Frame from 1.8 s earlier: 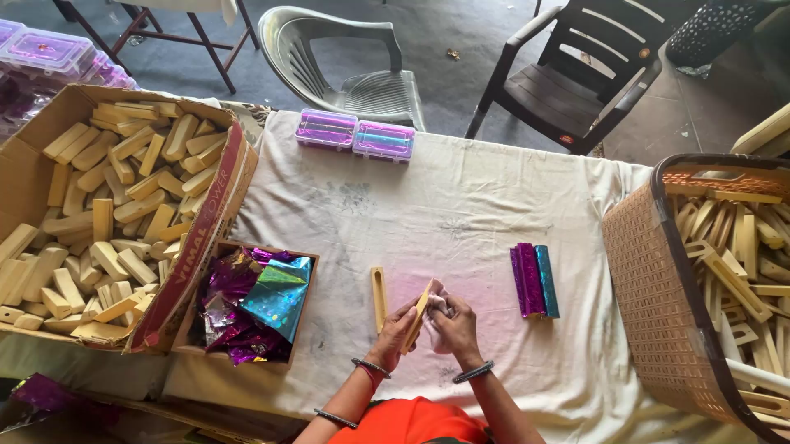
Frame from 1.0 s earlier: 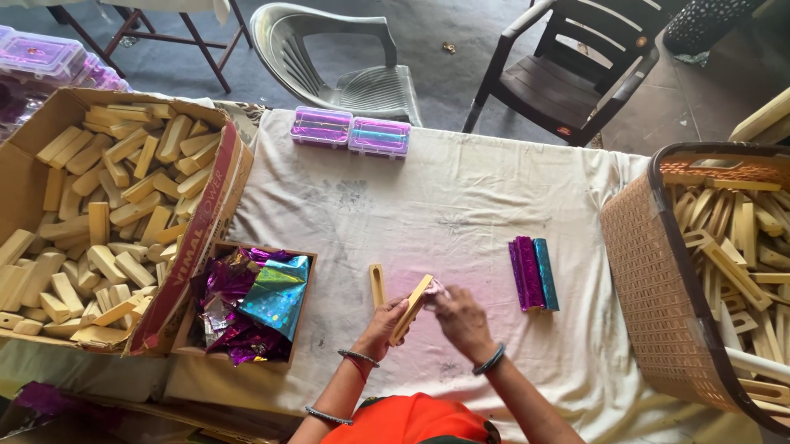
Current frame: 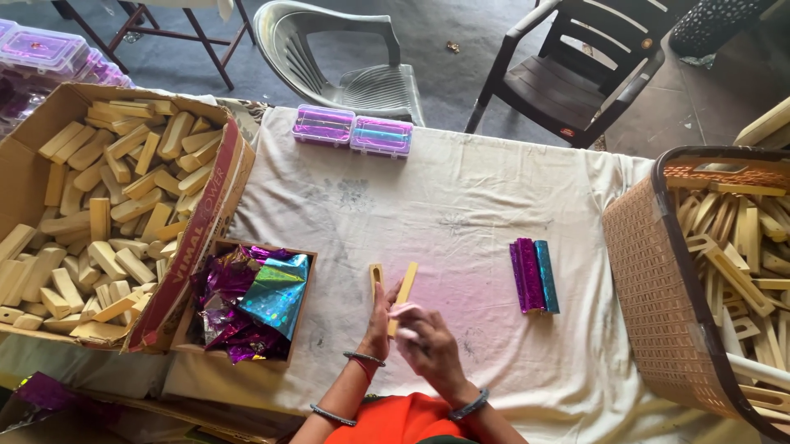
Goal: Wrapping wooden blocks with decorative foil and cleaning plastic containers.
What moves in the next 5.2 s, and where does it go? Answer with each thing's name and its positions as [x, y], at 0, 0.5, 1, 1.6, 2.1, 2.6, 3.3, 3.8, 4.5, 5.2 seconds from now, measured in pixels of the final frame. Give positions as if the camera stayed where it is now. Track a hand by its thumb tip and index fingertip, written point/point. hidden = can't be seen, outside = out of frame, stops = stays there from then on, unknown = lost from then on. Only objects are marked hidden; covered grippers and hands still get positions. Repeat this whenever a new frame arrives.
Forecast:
slotted wooden block with small hole: [402, 297] [412, 278] [407, 282] [419, 304] [414, 306] [413, 312] [423, 291] [419, 310] [413, 303] [415, 302]
pale pink cloth: [405, 319] [398, 296] [402, 319] [426, 286] [427, 302] [426, 292] [417, 306] [432, 316] [433, 317] [452, 301]
left hand: [380, 284]/[406, 278] [381, 282]/[413, 295] [388, 286]/[411, 298] [411, 308]/[425, 310] [405, 301]/[417, 326] [407, 303]/[423, 315] [410, 296]/[425, 306] [409, 297]/[425, 310] [406, 298]/[412, 308] [411, 304]/[424, 309]
right hand: [402, 335]/[398, 327] [393, 305]/[397, 300] [394, 326]/[394, 313] [420, 282]/[418, 267] [430, 277]/[433, 265] [427, 282]/[426, 268] [412, 301]/[414, 281] [426, 307]/[429, 290] [437, 285]/[432, 282] [458, 267]/[455, 263]

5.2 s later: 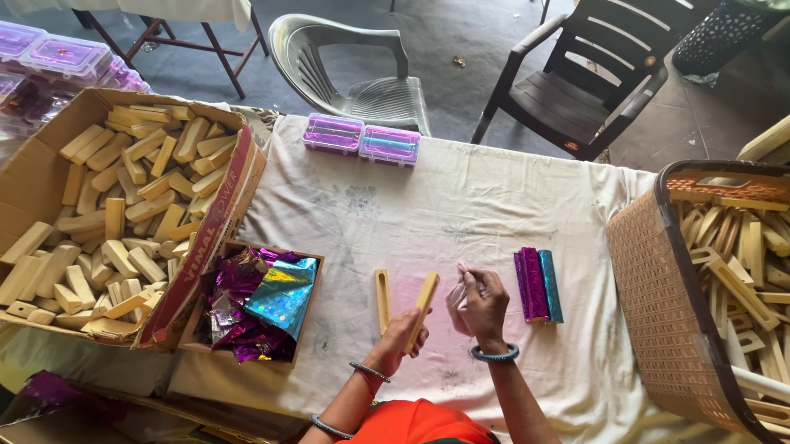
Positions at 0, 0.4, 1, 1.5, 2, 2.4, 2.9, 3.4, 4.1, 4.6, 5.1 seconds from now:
slotted wooden block with small hole: [422, 306] [417, 308] [412, 295] [413, 298] [424, 296] [401, 297] [413, 302] [423, 307] [427, 303] [434, 297] [430, 317]
pale pink cloth: [459, 306] [424, 309] [410, 338] [437, 345] [430, 332] [471, 324] [466, 310] [443, 296] [424, 316] [432, 312] [426, 306]
left hand: [419, 308]/[431, 314] [409, 302]/[425, 315] [405, 291]/[413, 310] [409, 288]/[422, 304] [419, 296]/[429, 319] [398, 289]/[409, 298] [399, 292]/[414, 306] [413, 299]/[425, 309] [414, 304]/[426, 317] [420, 303]/[433, 310] [400, 295]/[433, 314]
right hand: [467, 272]/[464, 269] [417, 320]/[423, 294] [414, 345]/[407, 333] [445, 316]/[439, 307] [431, 297]/[430, 275] [490, 305]/[489, 302] [452, 323]/[470, 293] [442, 301]/[442, 286] [429, 320]/[424, 318] [432, 319]/[428, 314] [420, 314]/[423, 304]

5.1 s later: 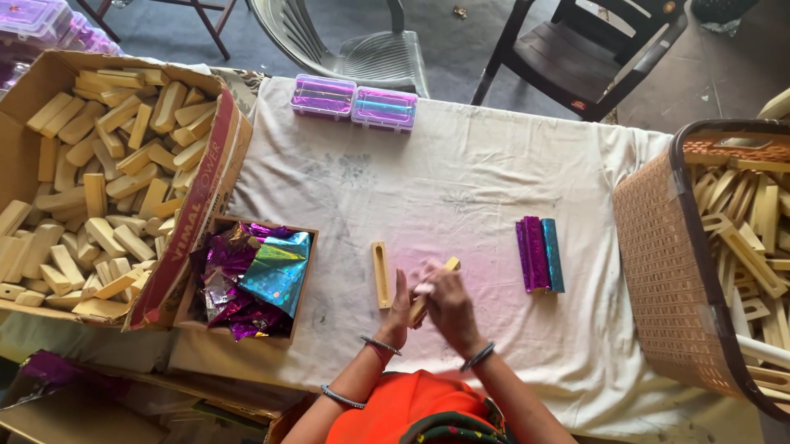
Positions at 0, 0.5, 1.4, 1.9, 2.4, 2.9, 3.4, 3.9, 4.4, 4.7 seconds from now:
slotted wooden block with small hole: [430, 294] [426, 283] [422, 268] [406, 276] [427, 301] [419, 275] [403, 292] [423, 304] [448, 303] [474, 299]
pale pink cloth: [425, 282] [441, 279] [418, 294] [406, 309] [446, 278] [425, 314] [485, 298] [559, 345] [569, 346] [569, 346]
left hand: [398, 271]/[432, 289] [420, 277]/[434, 298] [406, 278]/[430, 278] [379, 274]/[417, 277] [424, 278]/[439, 300] [407, 271]/[419, 273] [407, 274]/[409, 277] [423, 287]/[427, 285] [439, 300]/[435, 289] [405, 299]/[375, 287]
right hand: [418, 291]/[422, 281] [435, 278]/[433, 266] [408, 303]/[408, 291] [402, 330]/[401, 310] [448, 259]/[442, 261] [411, 319]/[421, 295] [477, 295]/[479, 288] [554, 335]/[573, 322] [459, 325]/[446, 320] [483, 320]/[491, 305]

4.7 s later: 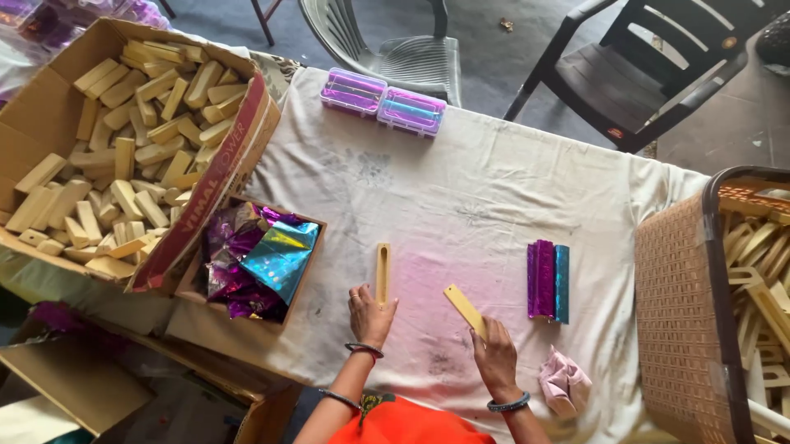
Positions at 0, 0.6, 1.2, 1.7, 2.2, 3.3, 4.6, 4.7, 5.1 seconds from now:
slotted wooden block with small hole: [465, 310] [453, 285] [420, 278] [421, 278] [442, 275] [479, 263] [485, 269] stops
slotted wooden block: [383, 274] [425, 283] hidden hidden hidden [468, 268] [476, 273] stops
left hand: [397, 299]/[369, 283] [397, 276]/[400, 251] [392, 281]/[396, 256] [393, 278]/[400, 260] [389, 279]/[393, 262] [382, 299]/[386, 290] [220, 254]/[199, 253] [215, 250]/[198, 249] [202, 246]/[202, 249]
right hand: [471, 332]/[482, 319] [462, 300]/[473, 290] [438, 292]/[439, 273] [439, 294]/[435, 269] [457, 295]/[458, 272] [471, 285]/[498, 260] [467, 294]/[501, 273] stops

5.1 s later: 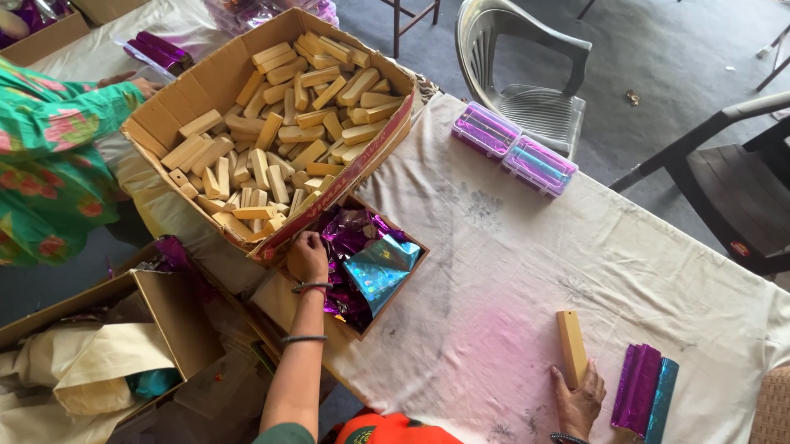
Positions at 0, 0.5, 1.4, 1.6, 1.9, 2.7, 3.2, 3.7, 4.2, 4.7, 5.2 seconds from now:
silver foil sheet: [331, 234] [344, 215] [385, 266] [469, 310] [492, 321] [507, 329] [507, 331] [512, 329] [501, 334] [505, 333] [510, 329]
left hand: [315, 232]/[313, 234] [311, 222]/[310, 225] [444, 287]/[451, 278] [512, 348]/[520, 336] [498, 385]/[518, 376] [510, 351]/[504, 353] [514, 377]/[524, 326] [501, 347]/[509, 320] [516, 282]/[523, 276] [519, 289]/[518, 287] [517, 270]/[530, 260]
right hand: [550, 368]/[592, 359] [552, 368]/[593, 358] [555, 367]/[600, 356] [556, 364]/[598, 359] [523, 342]/[542, 329] [542, 332]/[546, 336] [548, 338]/[566, 327] [511, 319]/[527, 304] stops

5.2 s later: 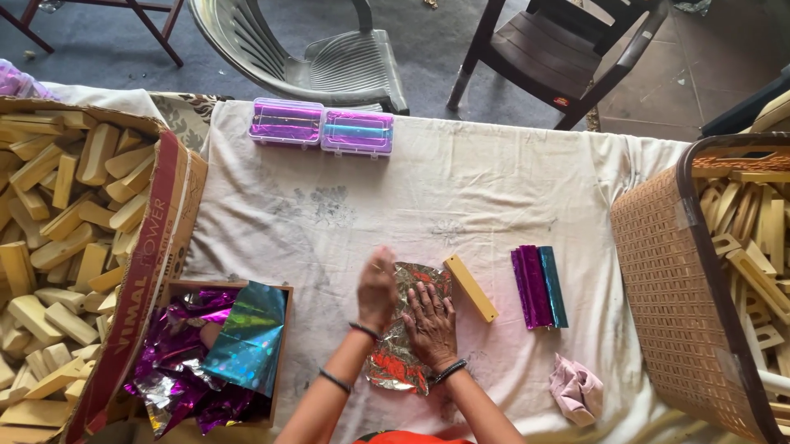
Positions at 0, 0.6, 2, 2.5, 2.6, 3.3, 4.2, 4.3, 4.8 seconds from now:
pale pink cloth: [575, 388] [575, 388] [477, 353] [416, 302] [385, 327] [396, 259] [418, 272] [418, 278] [411, 336]
left hand: [386, 265]/[391, 250] [397, 294]/[393, 264] [436, 398]/[424, 337] [425, 404]/[422, 357] [424, 404]/[418, 359] [427, 411]/[426, 364] [411, 278]/[410, 263] [408, 276]/[410, 263] [417, 288]/[412, 268]
right hand: [407, 316]/[411, 288] [397, 337]/[411, 296] [480, 364]/[479, 346] [411, 305]/[404, 294] [396, 326]/[384, 319] [402, 269]/[389, 258] [413, 295]/[411, 276] [414, 301]/[410, 284] [412, 361]/[390, 345]

